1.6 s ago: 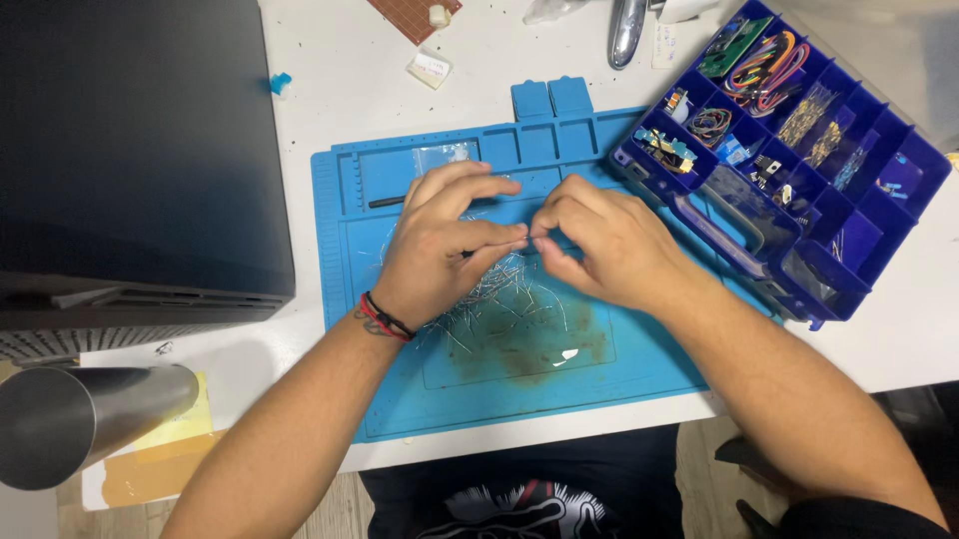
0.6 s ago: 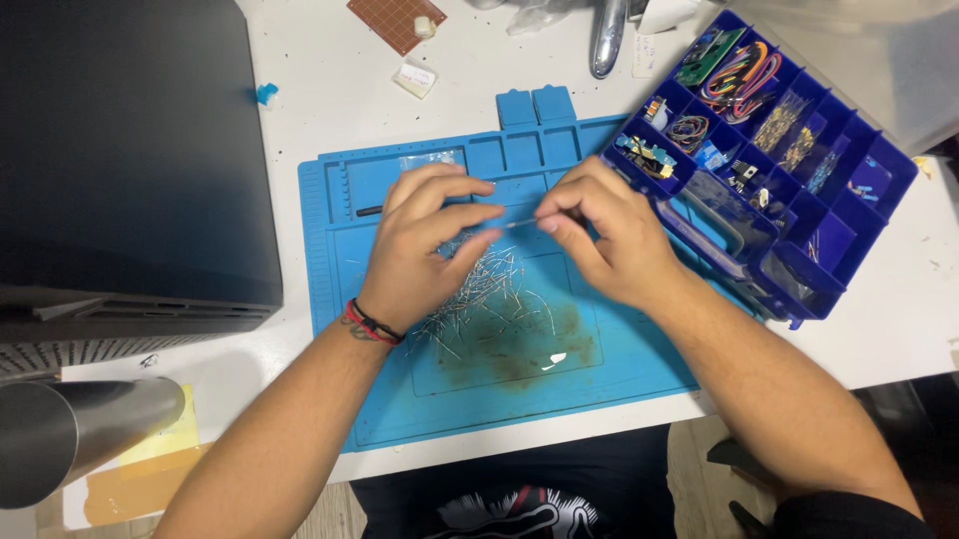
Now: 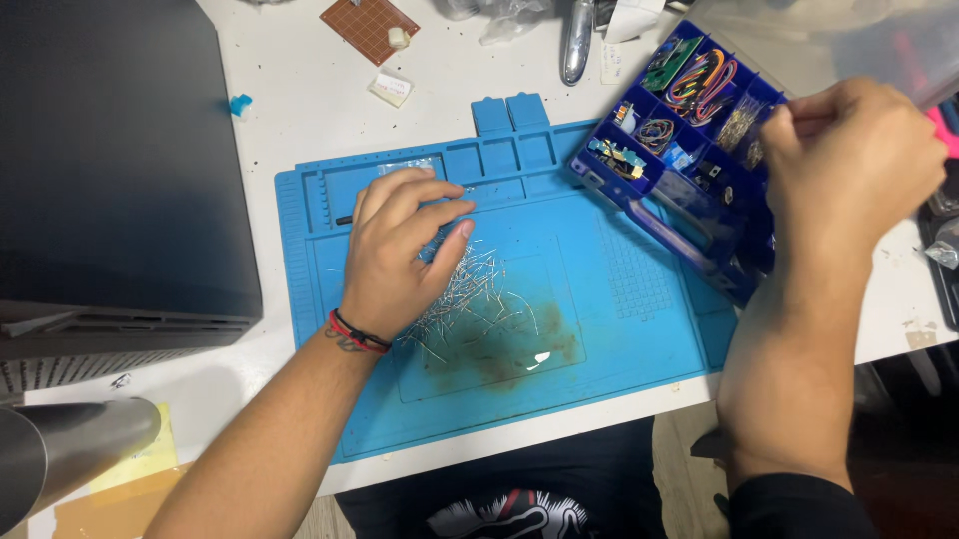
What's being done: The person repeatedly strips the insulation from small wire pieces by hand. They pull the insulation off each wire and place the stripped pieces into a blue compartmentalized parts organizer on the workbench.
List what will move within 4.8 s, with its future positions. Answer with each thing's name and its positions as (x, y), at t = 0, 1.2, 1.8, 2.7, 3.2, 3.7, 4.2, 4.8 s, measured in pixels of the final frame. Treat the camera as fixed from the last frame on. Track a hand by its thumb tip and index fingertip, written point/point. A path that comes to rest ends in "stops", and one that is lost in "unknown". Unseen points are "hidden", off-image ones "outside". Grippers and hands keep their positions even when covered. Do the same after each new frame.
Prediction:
small resistor with thin wire leads: hidden hidden (481, 281) (495, 245) (497, 247) (500, 242) hidden hidden
left hand: (466, 219)/(469, 210) (429, 210)/(453, 190) (439, 219)/(463, 210) (484, 250)/(484, 245) (485, 250)/(494, 241) (485, 253)/(494, 241) (487, 251)/(480, 230) (490, 254)/(481, 235)
right hand: (786, 120)/(795, 112) (487, 266)/(501, 266) (484, 281)/(498, 275) (502, 242)/(500, 237) (500, 248)/(500, 246) (507, 235)/(506, 238) (720, 129)/(714, 122) (736, 136)/(750, 121)

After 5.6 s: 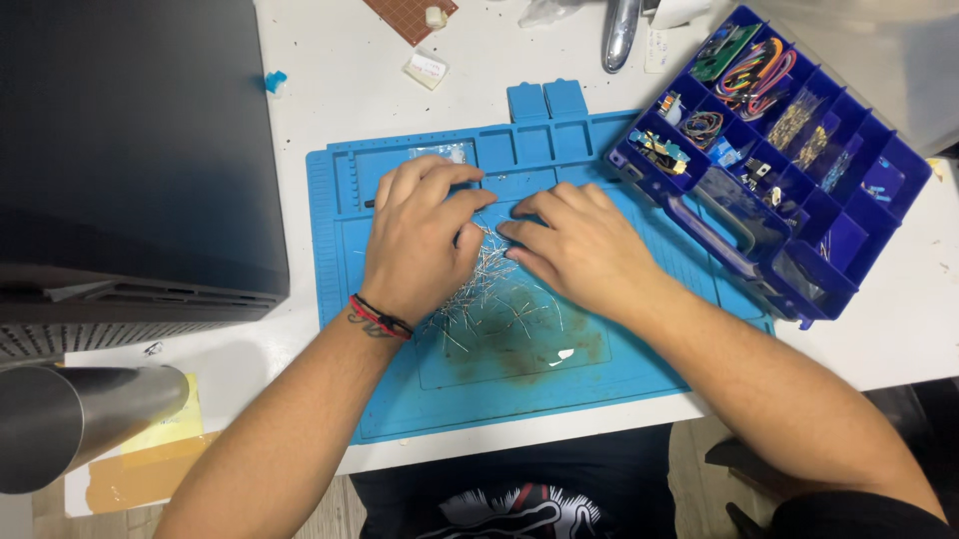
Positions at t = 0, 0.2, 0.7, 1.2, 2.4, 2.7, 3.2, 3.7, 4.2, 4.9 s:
left hand: (462, 213)/(487, 203) (465, 216)/(488, 206) (502, 227)/(504, 226) (508, 225)/(512, 222) (509, 221)/(514, 215) (512, 225)/(514, 217) (515, 226)/(513, 219) (513, 223)/(513, 220) (511, 215)/(505, 222) (513, 223)/(513, 226)
right hand: (509, 248)/(511, 232) (505, 239)/(525, 243) (526, 224)/(538, 225) (531, 221)/(538, 220) (547, 223)/(561, 197) (533, 226)/(535, 222) (538, 217)/(541, 216) (549, 207)/(552, 209) (785, 91)/(779, 102) (817, 108)/(811, 82)

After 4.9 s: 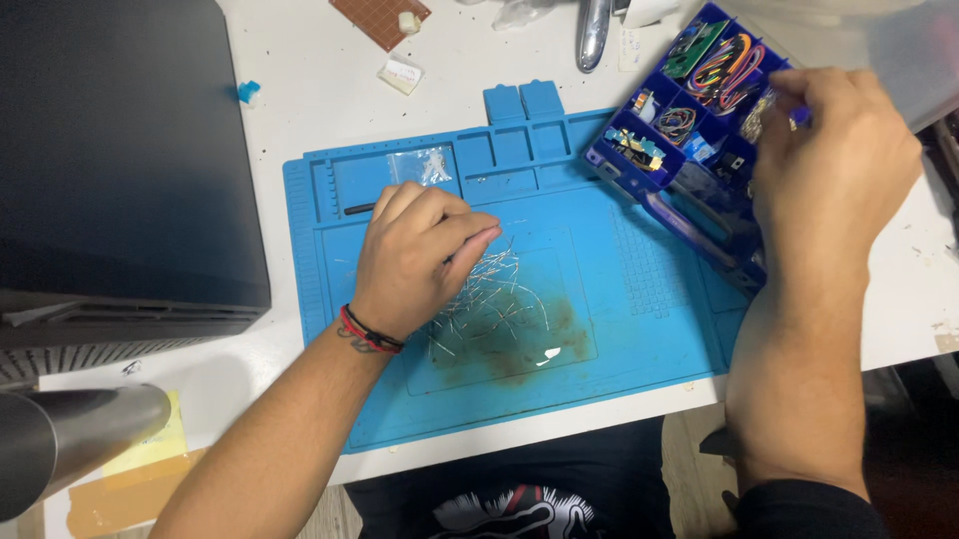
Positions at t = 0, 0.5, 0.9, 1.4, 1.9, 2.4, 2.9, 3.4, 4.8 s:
left hand: (492, 227)/(492, 230) (502, 241)/(505, 239) (507, 247)/(506, 242) (497, 234)/(496, 232) (498, 233)/(495, 236) (480, 216)/(483, 210) (475, 213)/(482, 210) (476, 213)/(483, 210) (484, 230)/(495, 209)
right hand: (785, 104)/(777, 79) (517, 236)/(515, 230) (520, 238)/(516, 242) (618, 154)/(626, 166) (787, 125)/(800, 104) (796, 100)/(785, 80) (813, 142)/(829, 43) (794, 134)/(802, 52) (510, 219)/(518, 218)

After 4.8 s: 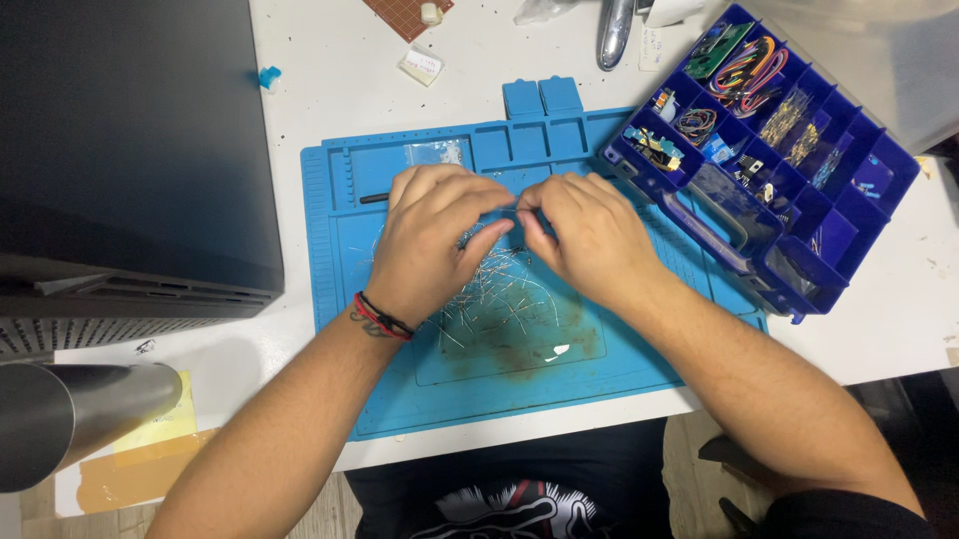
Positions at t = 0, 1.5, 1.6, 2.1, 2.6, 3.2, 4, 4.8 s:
small resistor with thin wire leads: (515, 208) (527, 231) (527, 231) (529, 225) hidden hidden hidden hidden
left hand: (499, 222)/(511, 201) (516, 231)/(521, 233) (516, 231)/(521, 233) (510, 228)/(516, 227) (501, 211)/(502, 213) (508, 215)/(507, 218) stops
right hand: (525, 212)/(533, 212) (529, 228)/(530, 227) (530, 229)/(529, 226) (543, 218)/(541, 217) (654, 135)/(653, 156) (813, 130)/(803, 106) (814, 102)/(811, 98) (754, 99)/(785, 82)

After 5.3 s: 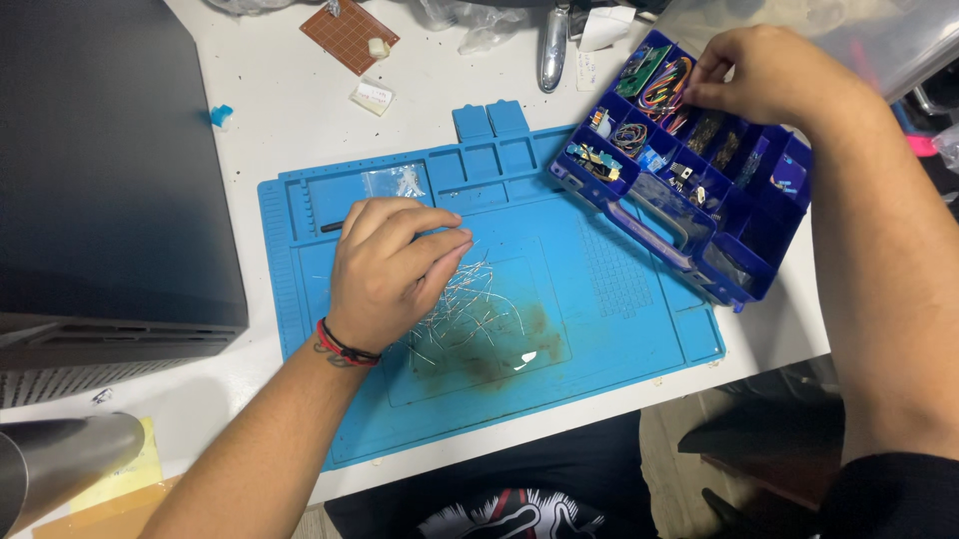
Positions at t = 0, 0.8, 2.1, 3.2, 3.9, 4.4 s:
folded red, white and black jumper wire bundle: (673, 96) (673, 96) (682, 94) (589, 244) (476, 241) (475, 240)
left hand: (466, 238)/(463, 242) (464, 239)/(460, 243) (470, 243)/(469, 246) (518, 305)/(495, 209) (465, 243)/(469, 237) (464, 244)/(469, 237)
right hand: (692, 100)/(701, 93) (680, 104)/(718, 90) (694, 78)/(717, 116) (595, 203)/(597, 204) (685, 111)/(684, 101) (673, 116)/(694, 99)

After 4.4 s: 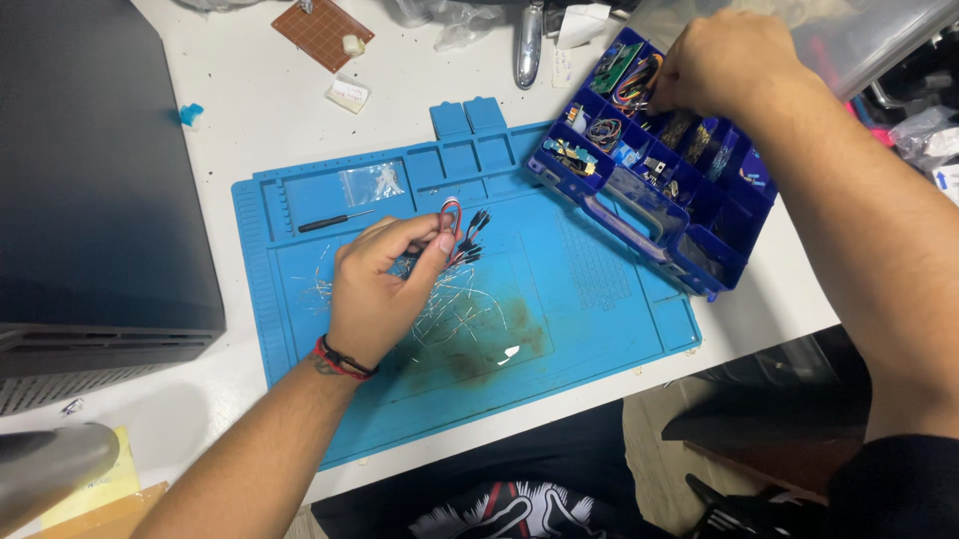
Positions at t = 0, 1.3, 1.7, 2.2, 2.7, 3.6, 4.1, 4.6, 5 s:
folded red, white and black jumper wire bundle: (454, 234) (460, 239) (465, 239) (465, 240) (464, 238) (469, 240) (513, 204) hidden hidden
small resistor with thin wire leads: hidden hidden hidden hidden hidden hidden (775, 185) (803, 215) (807, 209)
left hand: (445, 239)/(449, 232) (451, 243)/(455, 236) (452, 242)/(456, 237) (453, 245)/(458, 239) (450, 241)/(457, 236) (455, 243)/(462, 237) (493, 187)/(501, 198) (705, 60)/(711, 54) (666, 94)/(667, 109)
right hand: (647, 111)/(666, 94) (654, 96)/(701, 53) (655, 93)/(699, 60) (655, 104)/(681, 85) (655, 107)/(662, 87) (687, 90)/(674, 80) (793, 178)/(799, 179) (812, 215)/(814, 217) (816, 210)/(813, 212)

